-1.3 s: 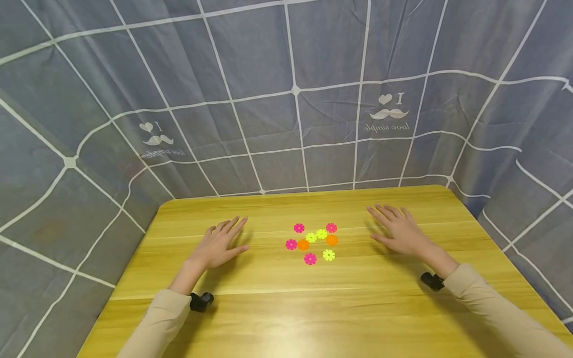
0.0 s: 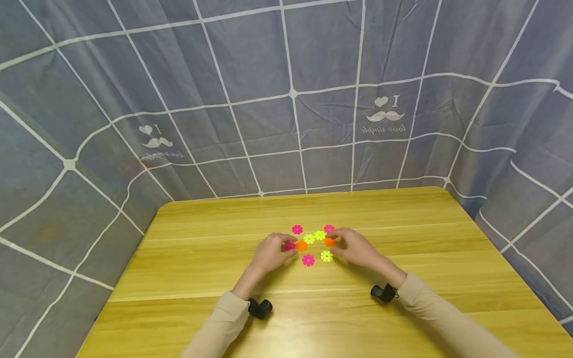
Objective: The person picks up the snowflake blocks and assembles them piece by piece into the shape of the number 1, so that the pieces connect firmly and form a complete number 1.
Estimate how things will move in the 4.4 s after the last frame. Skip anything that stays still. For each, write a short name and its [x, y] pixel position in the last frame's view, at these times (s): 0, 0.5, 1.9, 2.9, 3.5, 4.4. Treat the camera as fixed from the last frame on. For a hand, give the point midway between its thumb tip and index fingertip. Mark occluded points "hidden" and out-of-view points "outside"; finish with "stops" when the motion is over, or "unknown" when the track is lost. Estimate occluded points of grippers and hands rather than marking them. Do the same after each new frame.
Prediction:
pink snowflake block: [308, 261] [308, 261] [306, 255] [301, 235] [303, 233] [305, 233]
yellow snowflake block: [327, 256] [327, 256] [329, 250] [316, 230] stops
left hand: [294, 247] [304, 256] [307, 255] [299, 234] [301, 230] [302, 231]
right hand: [326, 245] [322, 253] [325, 248] [314, 228] stops

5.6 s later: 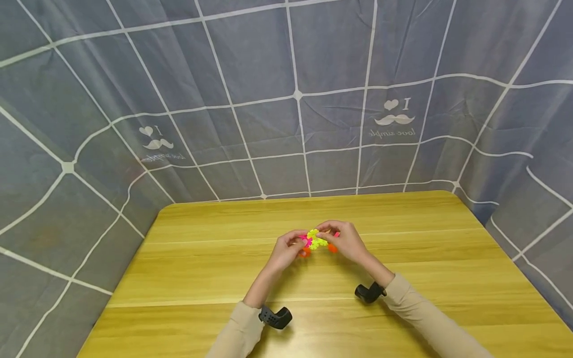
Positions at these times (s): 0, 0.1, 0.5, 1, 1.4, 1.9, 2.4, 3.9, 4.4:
pink snowflake block: [308, 243] [308, 243] [299, 252] [284, 252] [285, 252] [291, 252] hidden hidden hidden
yellow snowflake block: [313, 235] [312, 234] [304, 239] [287, 239] [288, 240] [294, 240] [300, 240] [308, 239] [310, 238]
orange snowflake block: [333, 248] [333, 248] [333, 248] [333, 248] [333, 248] [333, 246] [335, 245] [317, 229] [316, 230]
left hand: [305, 239] [306, 240] [301, 243] [285, 243] [286, 243] [292, 243] [297, 244] [305, 243] [307, 241]
right hand: [314, 233] [313, 234] [311, 234] [329, 231] [332, 243] [331, 247] [334, 244] [313, 226] [314, 227]

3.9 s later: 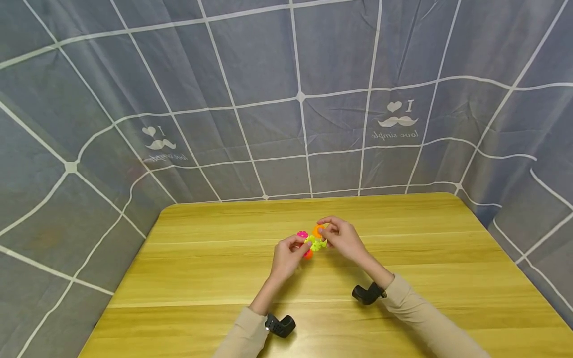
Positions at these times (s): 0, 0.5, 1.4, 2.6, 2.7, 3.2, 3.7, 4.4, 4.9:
pink snowflake block: hidden hidden hidden [299, 244] [299, 244] [304, 258] [294, 255] [286, 254] [283, 257]
yellow snowflake block: [310, 241] [311, 239] [316, 237] [309, 235] [310, 236] [308, 245] [300, 246] [291, 245] [288, 246]
orange snowflake block: [319, 231] [318, 231] [321, 229] [317, 230] [317, 231] [314, 237] [299, 235] [292, 233] [289, 236]
left hand: [306, 245] [308, 243] [313, 239] [309, 237] [310, 237] [310, 241] [299, 236] [288, 237] [284, 240]
right hand: [315, 228] [315, 229] [318, 227] [315, 224] [316, 224] [312, 228] [312, 232] [305, 248] [304, 254]

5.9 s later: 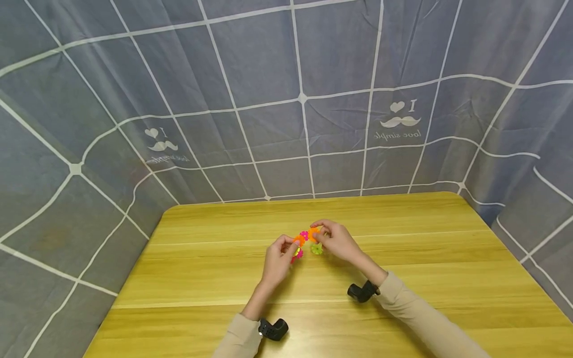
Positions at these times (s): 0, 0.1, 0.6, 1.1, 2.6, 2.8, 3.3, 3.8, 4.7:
yellow snowflake block: [297, 252] [298, 251] [303, 251] [306, 252] [313, 253] [310, 254] [301, 249] [293, 252] hidden
orange snowflake block: [299, 241] [301, 239] [305, 239] [308, 239] [314, 241] [312, 241] [308, 242] [297, 245] [282, 245]
orange snowflake block: [313, 234] [313, 232] [313, 231] [315, 232] [321, 235] [319, 236] [317, 238] [306, 240] [291, 241]
left hand: [296, 244] [297, 244] [301, 243] [305, 244] [313, 247] [310, 246] [311, 242] [303, 244] [289, 243]
right hand: [309, 232] [308, 230] [308, 228] [311, 230] [317, 234] [315, 233] [315, 231] [321, 230] [335, 237]

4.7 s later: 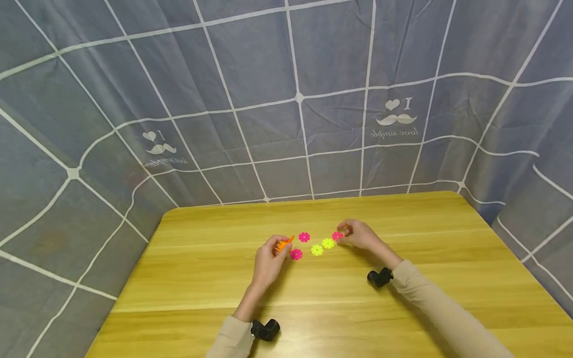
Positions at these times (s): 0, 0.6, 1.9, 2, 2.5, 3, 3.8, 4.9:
orange snowflake block: [281, 246] [288, 244] [296, 246] [296, 245] [298, 247] stops
orange snowflake block: [289, 241] [296, 239] [304, 240] stops
pink snowflake block: [338, 236] [338, 236] [328, 229] [325, 229] [318, 230] [317, 233] stops
left hand: [288, 244] [295, 242] [302, 244] [302, 244] [305, 245] [307, 247] [310, 245] [309, 242]
right hand: [335, 237] [334, 237] [325, 228] [322, 227] [314, 228] stops

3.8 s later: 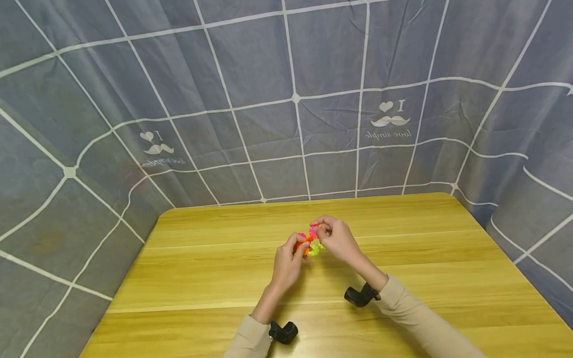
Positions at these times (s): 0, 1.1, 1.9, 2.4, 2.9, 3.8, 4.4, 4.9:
pink snowflake block: hidden hidden hidden [274, 269] hidden hidden [288, 262] [290, 263]
orange snowflake block: [299, 247] [297, 245] [277, 246] [271, 247] [267, 243] [273, 247] [278, 246] [282, 245]
orange snowflake block: [308, 240] [304, 240] [283, 239] [277, 239] [272, 238] [278, 242] [284, 241] [289, 241]
pink snowflake block: [313, 231] [309, 232] [289, 231] [283, 230] [275, 230] [284, 235] [290, 236] [294, 237]
pink snowflake block: [293, 254] [293, 254] [293, 254] [293, 254] [291, 254] [296, 250] [302, 235] [305, 230]
left hand: [306, 244] [304, 242] [283, 240] [278, 236] [271, 235] [281, 239] [287, 241] [290, 241]
right hand: [311, 228] [307, 228] [298, 235] [294, 244] [288, 253] [294, 252] [299, 235] [302, 228]

